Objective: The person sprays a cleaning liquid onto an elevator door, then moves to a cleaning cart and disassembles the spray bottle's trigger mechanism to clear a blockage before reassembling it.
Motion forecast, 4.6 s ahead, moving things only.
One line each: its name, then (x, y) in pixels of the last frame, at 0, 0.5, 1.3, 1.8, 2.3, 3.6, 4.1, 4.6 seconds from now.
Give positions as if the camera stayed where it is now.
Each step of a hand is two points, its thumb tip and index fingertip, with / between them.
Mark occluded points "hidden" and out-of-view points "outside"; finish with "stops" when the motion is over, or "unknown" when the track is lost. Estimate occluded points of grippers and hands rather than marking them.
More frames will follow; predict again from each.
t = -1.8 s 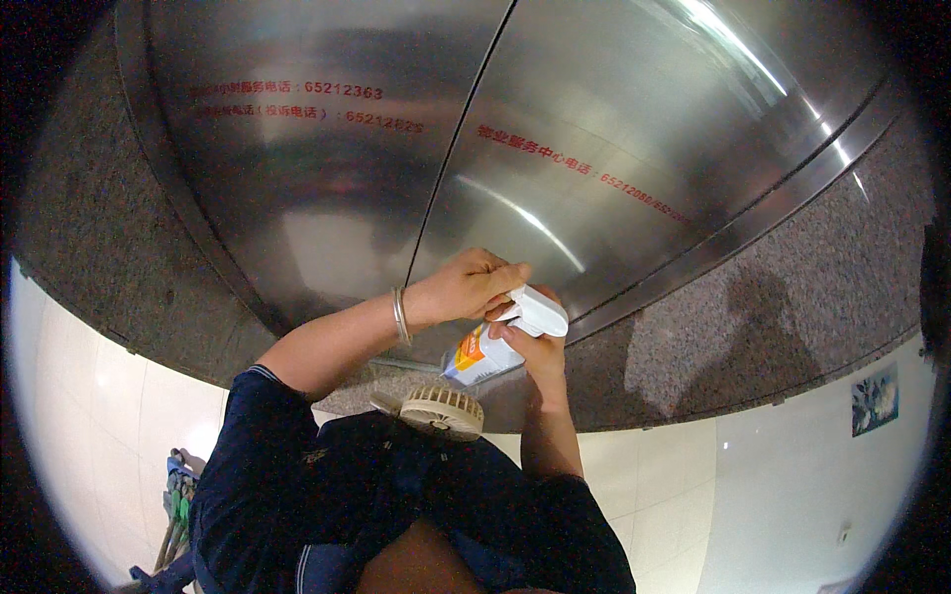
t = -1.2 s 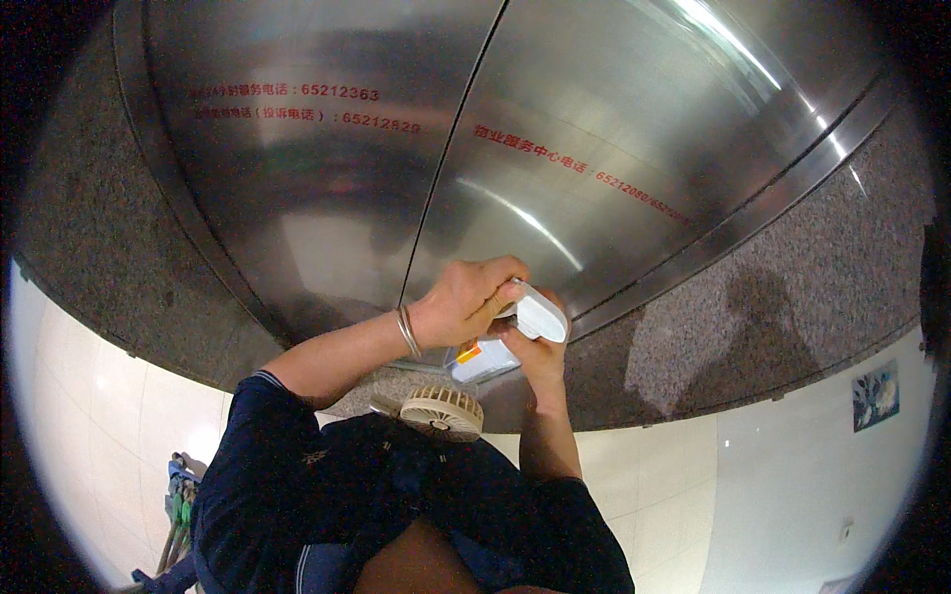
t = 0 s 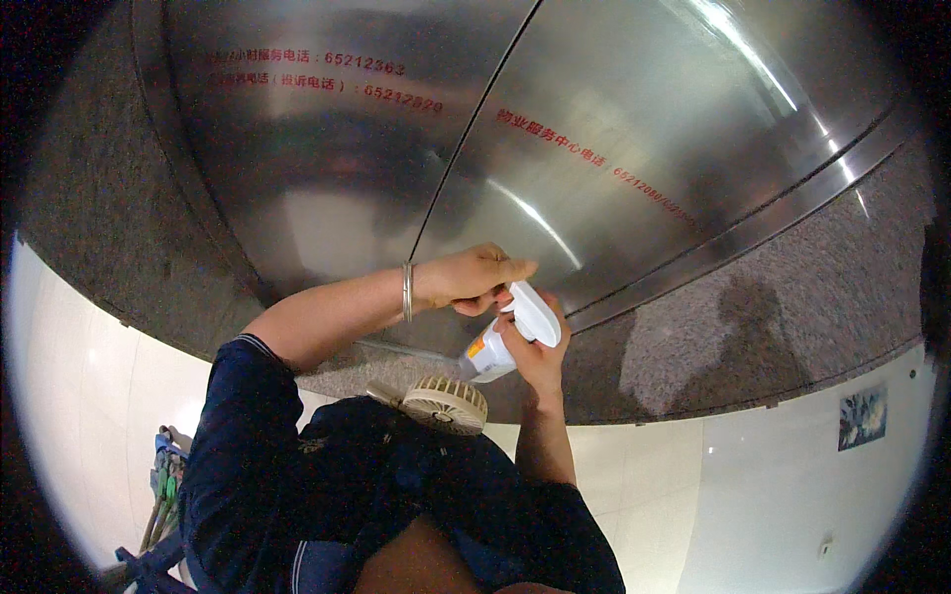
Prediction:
white spray bottle with orange label: (490, 352) (439, 342) (429, 353) (444, 352) (443, 357) (426, 356) stops
white spray trigger head with tube: (533, 313) (480, 268) (459, 276) (481, 279) (485, 287) (467, 293) (468, 280) (468, 282)
left hand: (530, 267)/(502, 294) (471, 351)/(484, 251) (427, 264)/(470, 296) (458, 278)/(483, 307) (472, 294)/(492, 305) (452, 272)/(471, 313) (460, 272)/(475, 305) (462, 275)/(469, 308)
right hand: (502, 321)/(518, 294) (451, 284)/(495, 246) (459, 288)/(480, 268) (479, 291)/(497, 276) (502, 310)/(511, 287) (482, 296)/(475, 282) (498, 287)/(485, 274) (498, 296)/(486, 275)

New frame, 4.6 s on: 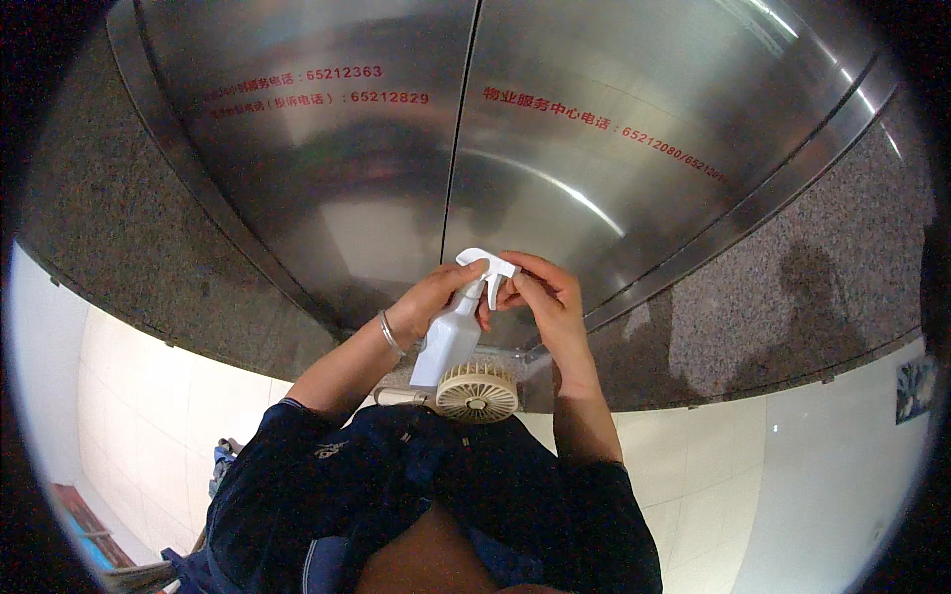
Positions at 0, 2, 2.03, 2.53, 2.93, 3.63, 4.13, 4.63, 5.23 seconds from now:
white spray bottle with orange label: (447, 345) (447, 348) (447, 348) (448, 334) (434, 332) (459, 342) (466, 351) stops
white spray trigger head with tube: (487, 266) (493, 275) (493, 274) (472, 281) (462, 288) (464, 301) (472, 309) (481, 301) (482, 297)
left hand: (480, 260)/(493, 293) (495, 286)/(500, 286) (494, 287)/(498, 281) (494, 309)/(493, 273) (472, 328)/(492, 286) (482, 324)/(482, 299) (487, 331)/(489, 307) (502, 319)/(503, 299) (502, 317)/(503, 293)
right hand: (518, 277)/(504, 258) (523, 297)/(525, 293) (522, 297)/(525, 293) (509, 295)/(515, 277) (496, 305)/(506, 289) (504, 305)/(503, 298) (500, 317)/(509, 312) (505, 310)/(513, 289) (506, 300)/(511, 300)

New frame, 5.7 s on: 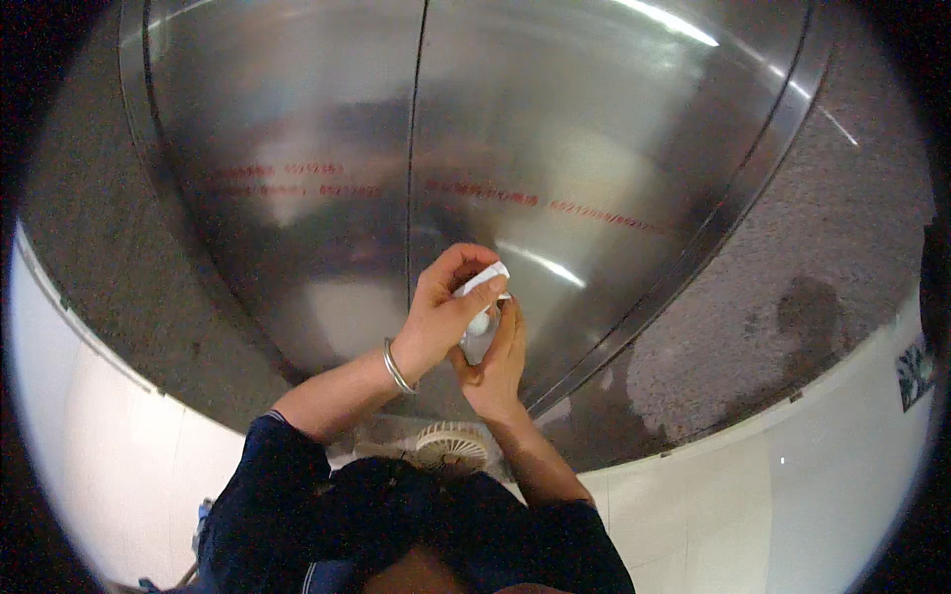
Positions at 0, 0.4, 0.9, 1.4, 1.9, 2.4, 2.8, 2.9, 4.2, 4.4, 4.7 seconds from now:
white spray bottle with orange label: (477, 336) (552, 307) (613, 227) (632, 216) (548, 293) (493, 360) (469, 372) (468, 371) (310, 558) outside outside
white spray trigger head with tube: (483, 279) (591, 274) (711, 139) (714, 126) (646, 185) (577, 280) (554, 298) (544, 289) (232, 480) (223, 585) outside
left hand: (498, 283)/(495, 265) (572, 336)/(578, 249) (479, 363)/(486, 319) (447, 372)/(451, 345) (494, 356)/(499, 273) (486, 401)/(488, 340) (465, 413)/(468, 355) (463, 414)/(465, 359) (363, 552)/(301, 530) outside unknown
right hand: (455, 340)/(506, 296) (539, 287)/(572, 250) (658, 152)/(663, 141) (676, 132)/(679, 125) (603, 219)/(601, 175) (555, 290)/(539, 289) (552, 304)/(513, 302) (550, 296)/(509, 298) (250, 524)/(233, 533) outside outside

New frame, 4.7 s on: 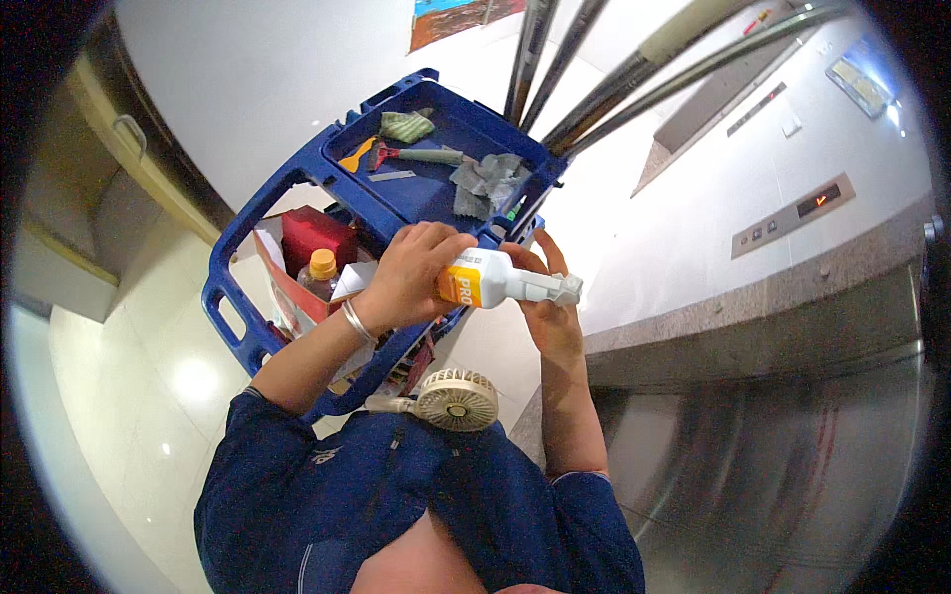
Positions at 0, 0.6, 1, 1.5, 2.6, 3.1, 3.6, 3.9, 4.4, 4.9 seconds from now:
white spray bottle with orange label: (473, 279) (469, 210) (437, 212) (441, 206) (433, 200) (431, 196) (462, 179) (448, 181) (424, 174) (429, 181)
white spray trigger head with tube: (557, 290) (500, 202) (512, 201) (522, 210) (512, 210) (510, 187) (486, 161) (480, 153) (439, 145) (444, 156)
left hand: (461, 294)/(472, 243) (471, 238)/(465, 187) (509, 211)/(506, 184) (524, 216)/(520, 201) (512, 216)/(510, 203) (491, 208)/(488, 168) (483, 183)/(475, 167) (479, 179)/(468, 161) (458, 172)/(445, 158) (458, 174)/(441, 160)
right hand: (545, 303)/(539, 230) (492, 219)/(492, 195) (500, 219)/(496, 196) (523, 226)/(521, 186) (518, 219)/(513, 191) (511, 181)/(511, 166) (504, 152)/(504, 125) (497, 141)/(471, 133) (448, 151)/(427, 126) (452, 144)/(436, 135)

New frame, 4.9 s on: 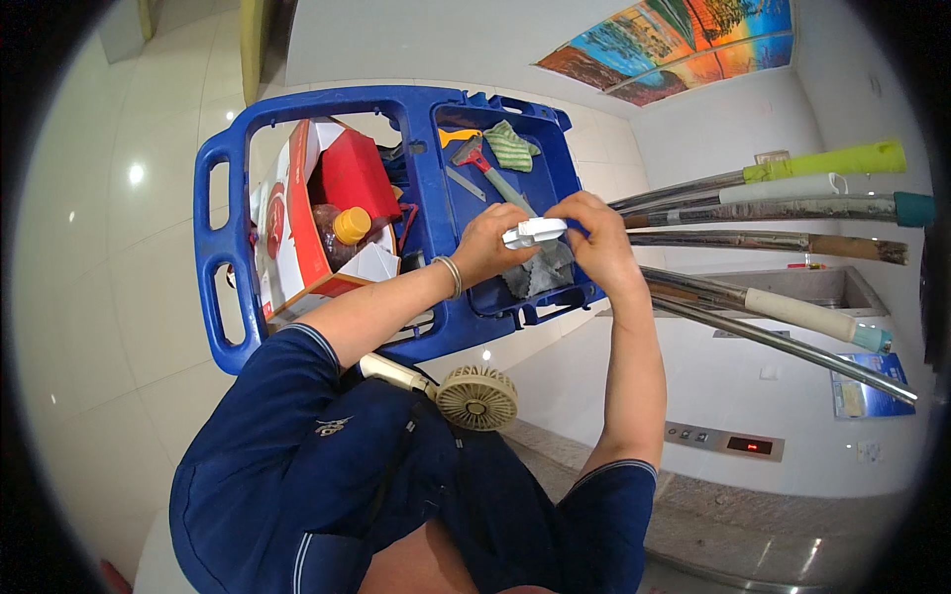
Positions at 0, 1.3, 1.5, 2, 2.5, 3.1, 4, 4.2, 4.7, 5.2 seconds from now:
white spray trigger head with tube: (541, 230) (530, 242) (545, 229) (538, 239) (543, 222) (547, 217) (435, 73) (402, 63) (368, 62) (393, 90)
left hand: (532, 249)/(530, 225) (531, 256)/(535, 232) (533, 253)/(536, 228) (532, 252)/(533, 229) (531, 248)/(530, 224) (528, 235)/(539, 207) (456, 83)/(462, 76) (423, 72)/(433, 68) (385, 61)/(397, 62) (397, 86)/(413, 90)
right hand: (562, 233)/(558, 215) (549, 250)/(526, 229) (535, 238)/(539, 214) (539, 237)/(562, 214) (528, 237)/(533, 200) (562, 227)/(574, 167) (507, 244)/(538, 209) (514, 241)/(542, 209) (511, 234)/(537, 206) (522, 225)/(535, 218)

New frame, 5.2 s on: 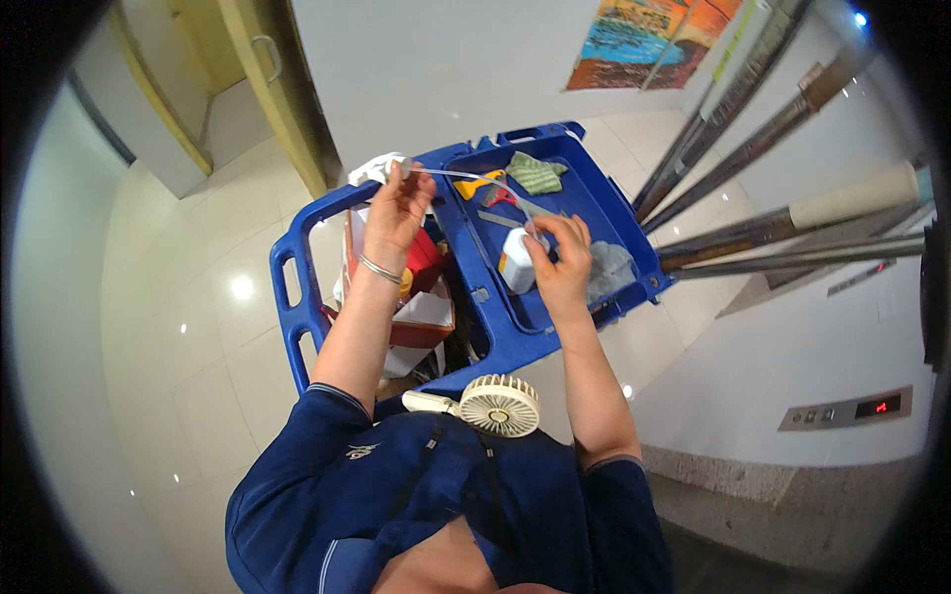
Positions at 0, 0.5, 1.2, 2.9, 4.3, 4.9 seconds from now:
white spray trigger head with tube: (380, 169) (411, 177) (447, 192) (570, 252) (581, 257) (583, 248)
left hand: (391, 164)/(408, 162) (404, 173)/(444, 171) (431, 187)/(479, 197) (554, 264)/(556, 233) (558, 240)/(564, 274) (555, 243)/(556, 245)
right hand: (530, 239)/(538, 228) (568, 266)/(571, 267) (578, 318)/(590, 315) (587, 265)/(589, 231) (584, 261)/(586, 233) (593, 232)/(596, 224)

